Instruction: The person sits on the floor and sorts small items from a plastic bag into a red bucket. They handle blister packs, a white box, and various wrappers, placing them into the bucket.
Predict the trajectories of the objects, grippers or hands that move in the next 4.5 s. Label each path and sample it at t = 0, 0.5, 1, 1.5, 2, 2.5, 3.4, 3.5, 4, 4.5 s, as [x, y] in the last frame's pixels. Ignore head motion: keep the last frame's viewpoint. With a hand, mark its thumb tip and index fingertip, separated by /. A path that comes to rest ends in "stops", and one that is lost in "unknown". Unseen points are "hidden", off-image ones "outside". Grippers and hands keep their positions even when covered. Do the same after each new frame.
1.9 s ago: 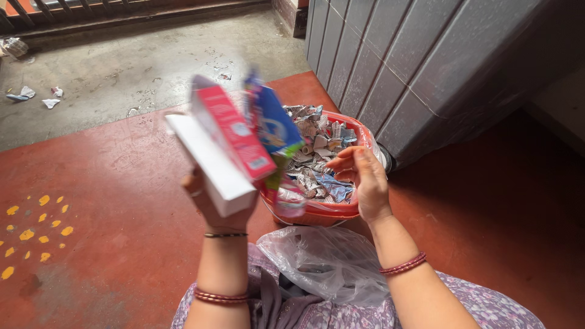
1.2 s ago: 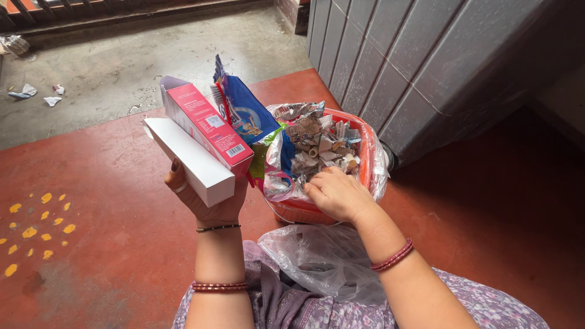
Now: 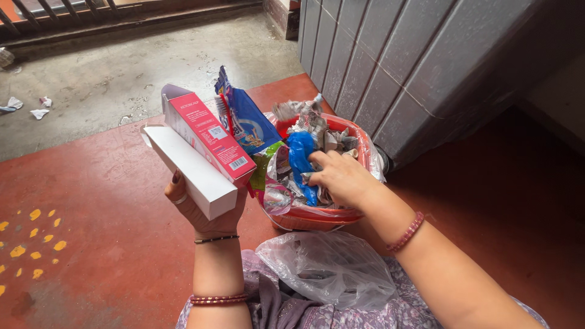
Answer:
white cardboard box: [193, 171] [184, 174] [180, 175] [190, 171] [193, 171] [194, 169] [209, 167] [211, 166] [190, 171] [195, 170]
pink and white carton: [209, 134] [198, 135] [192, 136] [204, 133] [209, 133] [208, 130] [228, 133] [227, 132] [203, 133] [208, 133]
blue Surf Excel packet: [248, 117] [239, 118] [232, 118] [244, 114] [249, 118] [246, 114] [262, 117] [262, 116] [237, 114] [244, 114]
red toothbrush: [228, 114] [215, 113] [209, 115] [221, 112] [226, 115] [225, 112] [248, 117] [247, 117] [218, 112] [225, 114]
pink and green wrapper: [271, 178] [266, 175] [262, 173] [265, 168] [268, 172] [264, 163] [275, 174] [273, 172] [262, 167] [268, 172]
crumpled blue plastic bag: [303, 164] [306, 164] [294, 166] [286, 173] [281, 174] [283, 181] [296, 175] [292, 176] [277, 174] [277, 174]
heap of newspaper scraps: [322, 142] [332, 147] [321, 146] [309, 157] [306, 154] [299, 160] [318, 151] [316, 152] [314, 155] [316, 168]
left hand: [173, 176]/[194, 133] [178, 176]/[200, 129] [164, 178]/[186, 132] [174, 175]/[194, 132] [176, 174]/[198, 132] [175, 173]/[199, 132] [195, 170]/[216, 136] [196, 170]/[214, 136] [170, 172]/[190, 137] [176, 173]/[195, 137]
right hand: [326, 186]/[311, 185] [321, 188]/[316, 184] [318, 203]/[323, 138] [311, 206]/[298, 170] [301, 189]/[312, 162] [293, 200]/[285, 168] [324, 181]/[312, 162] [318, 190]/[307, 164] [303, 209]/[290, 158] [326, 165]/[312, 145]

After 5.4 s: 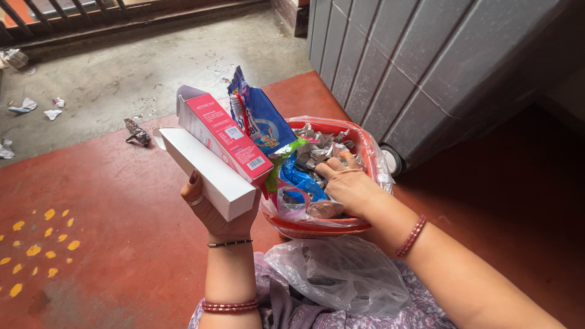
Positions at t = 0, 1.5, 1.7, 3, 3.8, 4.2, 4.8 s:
white cardboard box: [210, 173] [217, 169] [218, 169] [222, 166] [222, 166] [216, 168] [217, 168]
pink and white carton: [225, 135] [235, 135] [235, 135] [239, 134] [241, 135] [232, 134] [234, 135]
blue Surf Excel packet: [262, 117] [269, 117] [268, 118] [273, 117] [274, 115] [267, 114] [267, 115]
red toothbrush: [242, 114] [251, 117] [251, 118] [259, 118] [259, 116] [252, 116] [254, 118]
pink and green wrapper: [282, 176] [297, 165] [297, 166] [298, 172] [300, 172] [296, 168] [296, 167]
heap of newspaper scraps: [325, 157] [336, 165] [335, 162] [347, 164] [326, 151] [324, 163] [318, 159]
left hand: [193, 178]/[213, 137] [202, 171]/[221, 135] [202, 171]/[222, 135] [208, 169]/[227, 133] [206, 169]/[226, 134] [197, 172]/[218, 135] [201, 174]/[222, 136]
right hand: [337, 196]/[329, 194] [325, 215]/[330, 202] [342, 201]/[341, 191] [311, 201]/[320, 181] [302, 192]/[305, 150] [294, 206]/[292, 188] [310, 200]/[309, 182]

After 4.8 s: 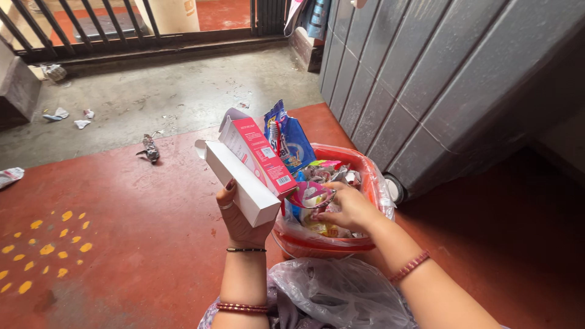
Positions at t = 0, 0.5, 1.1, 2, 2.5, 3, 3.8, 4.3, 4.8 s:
white cardboard box: [242, 183] [238, 183] [241, 182] [233, 183] [233, 183] [232, 186] [217, 188] [243, 182] [232, 184]
pink and white carton: [260, 155] [254, 153] [257, 153] [249, 153] [249, 153] [248, 155] [227, 155] [259, 151] [246, 152]
blue Surf Excel packet: [290, 140] [282, 137] [286, 137] [278, 135] [278, 135] [278, 138] [256, 133] [288, 137] [275, 135]
red toothbrush: [278, 142] [270, 140] [273, 140] [263, 137] [263, 137] [262, 139] [240, 136] [278, 141] [261, 138]
pink and green wrapper: [312, 187] [310, 180] [312, 182] [305, 178] [304, 177] [305, 182] [288, 171] [312, 182] [367, 182]
yellow soap wrapper: [327, 228] [343, 211] [366, 188] [363, 189] [397, 164] [340, 188] [339, 196] [332, 202] [332, 202]
heap of newspaper scraps: [336, 179] [347, 181] [327, 202] [327, 202] [327, 202] [327, 202] hidden hidden hidden
left hand: [230, 186]/[248, 156] [226, 183]/[242, 153] [225, 184]/[243, 152] [218, 182]/[237, 152] [219, 184]/[237, 154] [218, 184]/[235, 153] [201, 187]/[216, 154] [235, 185]/[250, 157] [218, 185]/[233, 153]
right hand: [320, 220]/[320, 204] [305, 215]/[321, 210] [383, 180]/[378, 183] [373, 201]/[408, 163] [431, 174]/[438, 162] [343, 206]/[355, 178] [321, 231]/[321, 200] [338, 189]/[341, 164] [379, 192]/[372, 185]

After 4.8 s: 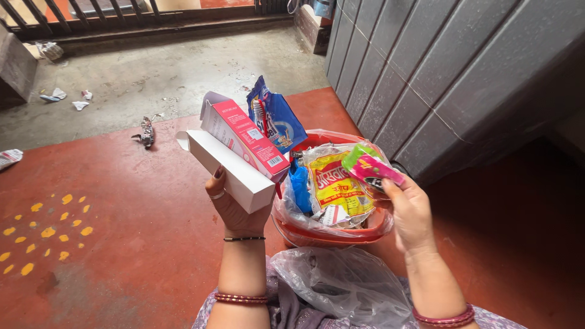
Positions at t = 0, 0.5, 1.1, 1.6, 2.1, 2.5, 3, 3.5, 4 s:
white cardboard box: [232, 170] [260, 172] [267, 173] [268, 173] [271, 172] [284, 176] [248, 171] [251, 171] [255, 171]
pink and white carton: [247, 136] [280, 146] [288, 148] [287, 149] [290, 147] [303, 155] [264, 139] [270, 143] [274, 142]
blue Surf Excel packet: [278, 119] [314, 132] [324, 139] [324, 139] [327, 140] [344, 149] [334, 162] [340, 168] [341, 168]
red toothbrush: [263, 122] [304, 136] [314, 141] [313, 141] [315, 141] [331, 150] [282, 132] [289, 134] [294, 133]
pink and green wrapper: [373, 170] [352, 170] [361, 163] [345, 181] [378, 165] [381, 157] stops
left hand: [218, 171]/[233, 137] [253, 175]/[270, 150] [262, 175]/[280, 153] [263, 175]/[281, 153] [267, 176]/[285, 153] [279, 179]/[298, 161] [236, 173]/[250, 145] [240, 171]/[256, 145] [245, 173]/[263, 146]
right hand: [386, 181]/[379, 173] [343, 204]/[340, 200] [331, 207]/[339, 166] [331, 205]/[336, 196] [343, 182]/[358, 157] [341, 192]/[350, 165] [354, 184]/[348, 179] [362, 184]/[356, 183] [324, 200]/[359, 159]

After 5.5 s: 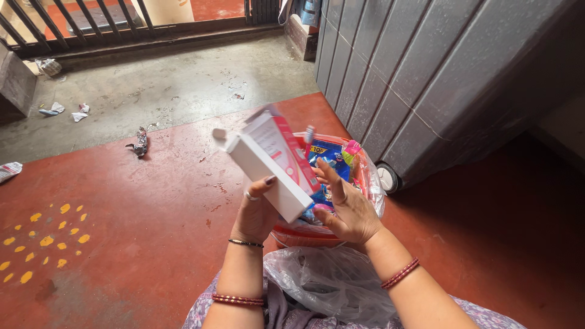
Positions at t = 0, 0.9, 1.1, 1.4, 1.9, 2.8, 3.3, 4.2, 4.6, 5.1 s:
white cardboard box: [269, 177] [242, 171] [246, 169] [253, 169] stops
pink and white carton: [283, 151] [260, 147] [265, 148] [274, 149] stops
red toothbrush: [308, 147] [326, 188] [323, 187] [317, 182] [317, 198] [323, 190] [347, 185] [326, 190] [347, 181] [332, 207]
left hand: [269, 180]/[280, 160] [233, 173]/[247, 150] [239, 172]/[255, 153] [245, 172]/[263, 155] [245, 173]/[261, 155] [246, 172]/[264, 155] [245, 173]/[263, 155] [245, 174]/[263, 157] [246, 173]/[263, 157] [238, 171]/[260, 150]
right hand: [313, 212]/[323, 159] [332, 185]/[329, 178] [330, 182]/[327, 176] [333, 181]/[327, 168] [318, 194]/[321, 189] [331, 191]/[328, 180] [338, 178]/[333, 177] [318, 189]/[321, 193] [340, 178]/[341, 174] [321, 206]/[323, 200]

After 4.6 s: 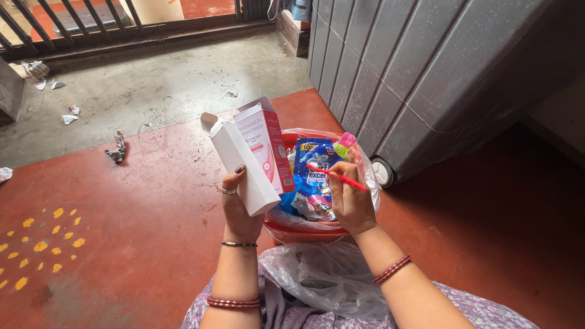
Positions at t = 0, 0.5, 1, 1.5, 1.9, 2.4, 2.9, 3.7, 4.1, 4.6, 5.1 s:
white cardboard box: [246, 169] [243, 168] [242, 170] [244, 171] [245, 170] [247, 170] [249, 170] [289, 177] [288, 176] [288, 176] [252, 168]
pink and white carton: [266, 148] [267, 146] [265, 147] [267, 149] [269, 148] [269, 148] [270, 148] [313, 160] [319, 165] stops
red toothbrush: [338, 177] [324, 204] [318, 192] [315, 190] [330, 195] [322, 162] [318, 187] hidden hidden hidden hidden
left hand: [237, 173]/[254, 155] [229, 170]/[251, 148] [226, 169]/[247, 148] [233, 173]/[251, 153] [237, 174]/[256, 153] [239, 174]/[256, 155] [240, 174]/[258, 155] [295, 183]/[293, 155] [290, 180]/[295, 162] [288, 179]/[293, 157] [242, 172]/[259, 150]
right hand: [331, 175]/[333, 171] [313, 203]/[315, 197] [309, 195]/[310, 192] [305, 197]/[305, 190] [321, 179]/[340, 169] [335, 170]/[345, 173] [317, 188]/[321, 183] [313, 191]/[325, 172] [331, 183]/[335, 171] [334, 180]/[337, 166] [331, 176]/[338, 157]

